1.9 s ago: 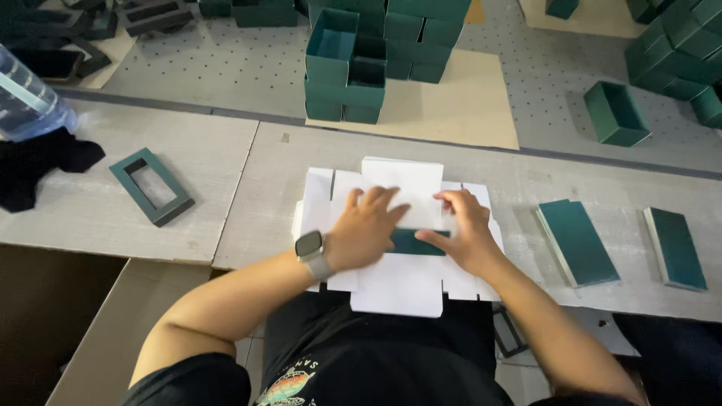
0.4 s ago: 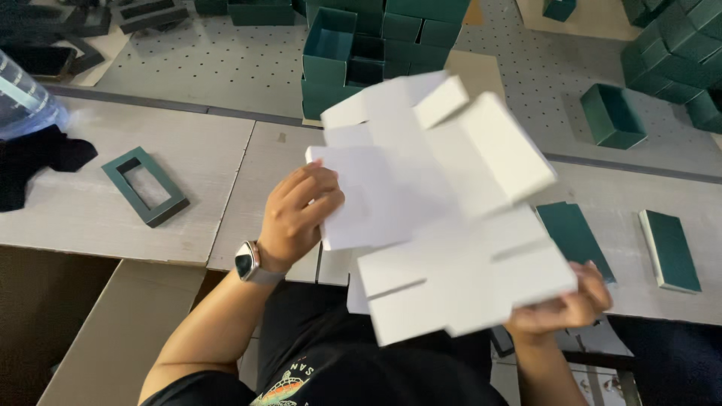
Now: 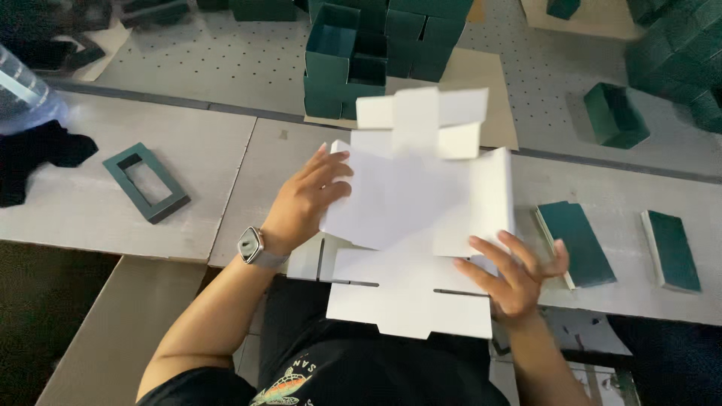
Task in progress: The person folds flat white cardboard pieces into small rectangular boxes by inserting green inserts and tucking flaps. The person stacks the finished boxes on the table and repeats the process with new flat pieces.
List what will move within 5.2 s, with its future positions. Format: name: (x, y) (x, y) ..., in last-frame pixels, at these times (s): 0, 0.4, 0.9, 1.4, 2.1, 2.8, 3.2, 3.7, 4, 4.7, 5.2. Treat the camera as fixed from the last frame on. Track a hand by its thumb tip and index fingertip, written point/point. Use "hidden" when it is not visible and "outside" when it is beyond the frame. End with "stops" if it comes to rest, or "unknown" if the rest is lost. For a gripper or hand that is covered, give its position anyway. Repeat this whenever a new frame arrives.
green and white folding cardboard box: (415, 214) (394, 233) (394, 211) (396, 211) (398, 221) (400, 205) (403, 207) (398, 197) (404, 201) (399, 208) (409, 218)
left hand: (350, 189)/(347, 193) (340, 332)/(352, 226) (361, 264)/(334, 194) (396, 256)/(391, 203) (394, 301)/(377, 279) (391, 253)/(394, 253) (388, 306)/(387, 270) (385, 312)/(386, 271) (385, 312)/(384, 271) (384, 313)/(385, 271) (372, 298)/(353, 250)
right hand: (469, 271)/(451, 263) (432, 285)/(447, 271) (428, 257)/(463, 241) (413, 260)/(418, 210) (400, 296)/(407, 271) (415, 271)/(419, 237) (421, 276)/(405, 270) (374, 273)/(348, 234) (361, 235)/(308, 228) (410, 201)/(380, 203) (473, 175)/(479, 169)

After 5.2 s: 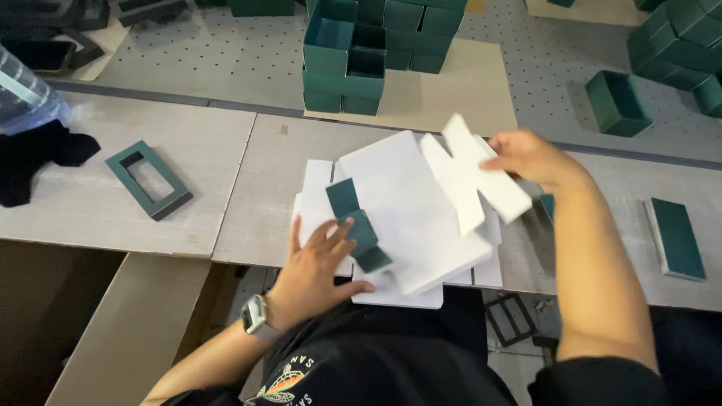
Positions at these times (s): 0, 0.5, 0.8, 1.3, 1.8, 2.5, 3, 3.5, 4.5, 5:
green and white folding cardboard box: (412, 212) (409, 229) (407, 230) (401, 238) (402, 243) (405, 246) (406, 243) (406, 232) (408, 229) (408, 227)
left hand: (376, 292)/(356, 245) (351, 269)/(346, 246) (342, 258)/(342, 254) (335, 262)/(335, 258) (367, 260)/(368, 255) (371, 262)/(384, 256) (365, 314)/(384, 257) (382, 273)/(366, 271) (386, 255)/(377, 233) (353, 255)/(374, 254)
right hand: (475, 168)/(481, 162) (491, 243)/(470, 230) (498, 265)/(468, 253) (475, 276)/(463, 268) (450, 264)/(444, 260) (450, 268)/(436, 267) (455, 290)/(438, 267) (447, 265)/(438, 265) (444, 258)/(453, 246) (444, 260)/(442, 264)

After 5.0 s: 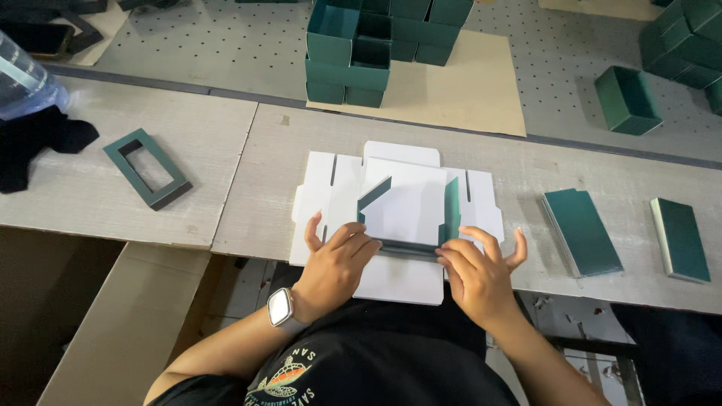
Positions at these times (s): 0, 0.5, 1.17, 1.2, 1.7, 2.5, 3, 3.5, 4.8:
green and white folding cardboard box: (407, 220) (411, 274) (423, 223) (418, 225) (423, 235) (425, 233) (417, 244) (416, 249) (415, 222)
left hand: (351, 248)/(372, 247) (374, 332)/(342, 297) (373, 255)/(392, 261) (377, 257)/(391, 265) (386, 266)/(401, 277) (384, 258)/(397, 273) (358, 233)/(378, 239) (388, 262)/(370, 244) (370, 241)/(339, 180)
right hand: (443, 254)/(441, 259) (469, 306)/(483, 312) (426, 291)/(445, 296) (420, 289)/(439, 294) (407, 309)/(414, 290) (400, 312)/(411, 292) (447, 285)/(450, 278) (474, 266)/(458, 237) (459, 240)/(459, 241)

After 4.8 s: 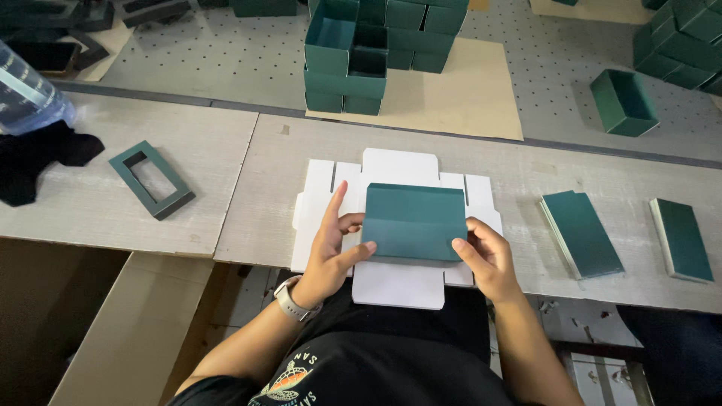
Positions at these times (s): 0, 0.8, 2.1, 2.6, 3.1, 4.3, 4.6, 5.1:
green and white folding cardboard box: (414, 226) (414, 239) (410, 233) (410, 233) (408, 245) (422, 343) (412, 251) (409, 256)
left hand: (370, 245)/(339, 186) (380, 261)/(356, 199) (372, 248)/(382, 250) (378, 251)/(383, 249) (381, 280)/(369, 253) (366, 388)/(347, 352) (381, 264)/(374, 272) (387, 270)/(388, 284)
right hand: (458, 243)/(458, 244) (452, 259)/(456, 259) (446, 257)/(443, 255) (448, 258)/(438, 258) (435, 272)/(448, 270) (470, 401)/(502, 380) (424, 304)/(448, 307) (415, 311)/(424, 301)

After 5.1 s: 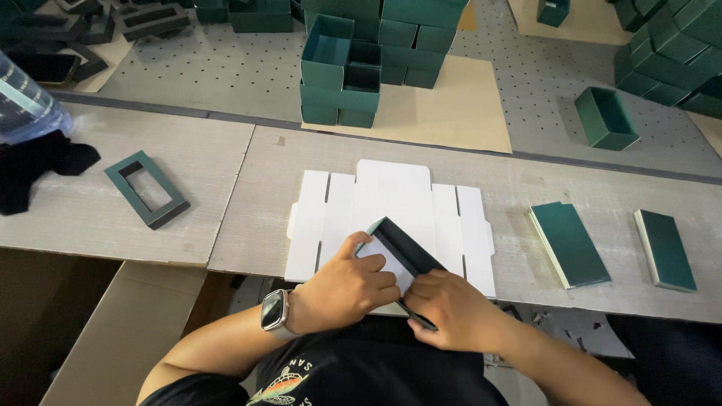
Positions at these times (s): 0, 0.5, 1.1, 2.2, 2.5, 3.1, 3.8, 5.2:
green and white folding cardboard box: (402, 265) (400, 258) (395, 239) (394, 241) (397, 243) (399, 244) (399, 245) (373, 57)
green insert card: (571, 244) (571, 244) (564, 238) (391, 246) (397, 246) (400, 245) (398, 249) hidden
flat white cardboard box blank: (400, 217) (400, 217) (400, 217) (400, 217) (400, 217) (400, 217) (400, 217) (389, 237)
left hand: (380, 279)/(381, 293) (373, 266)/(378, 283) (379, 276)/(387, 224) (369, 274)/(364, 224) (360, 253)/(366, 233) (364, 263)/(351, 239) (358, 261)/(346, 232) (391, 276)/(376, 272)
right hand: (408, 321)/(417, 310) (413, 315)/(412, 295) (549, 263)/(573, 241) (423, 270)/(404, 253) (444, 266)/(440, 241) (440, 264)/(443, 238) (434, 267)/(435, 243) (380, 88)/(386, 73)

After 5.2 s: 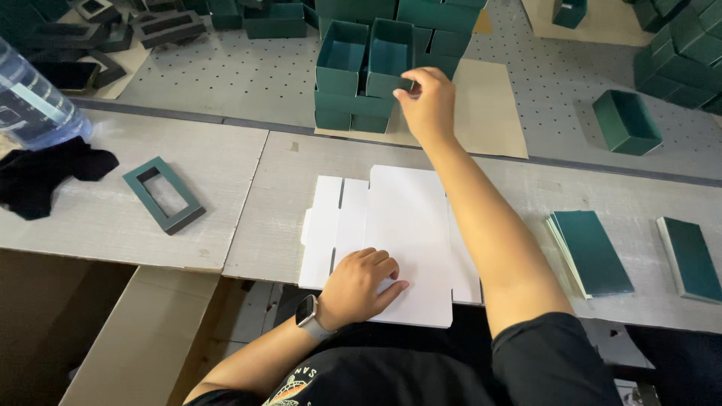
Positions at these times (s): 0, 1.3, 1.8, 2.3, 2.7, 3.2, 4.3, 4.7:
left hand: (406, 282)/(391, 278) (319, 90)/(325, 49) (318, 80)/(328, 71) (317, 75)/(328, 69) (316, 72)/(326, 68) (342, 108)/(342, 79) (374, 321)/(378, 267) (373, 292)/(373, 276)
right hand: (395, 91)/(401, 77) (393, 89)/(391, 72) (392, 88)/(389, 72) (388, 87)/(389, 71) (387, 87)/(389, 72) (397, 119)/(408, 83) (448, 303)/(440, 286) (443, 291)/(440, 276)

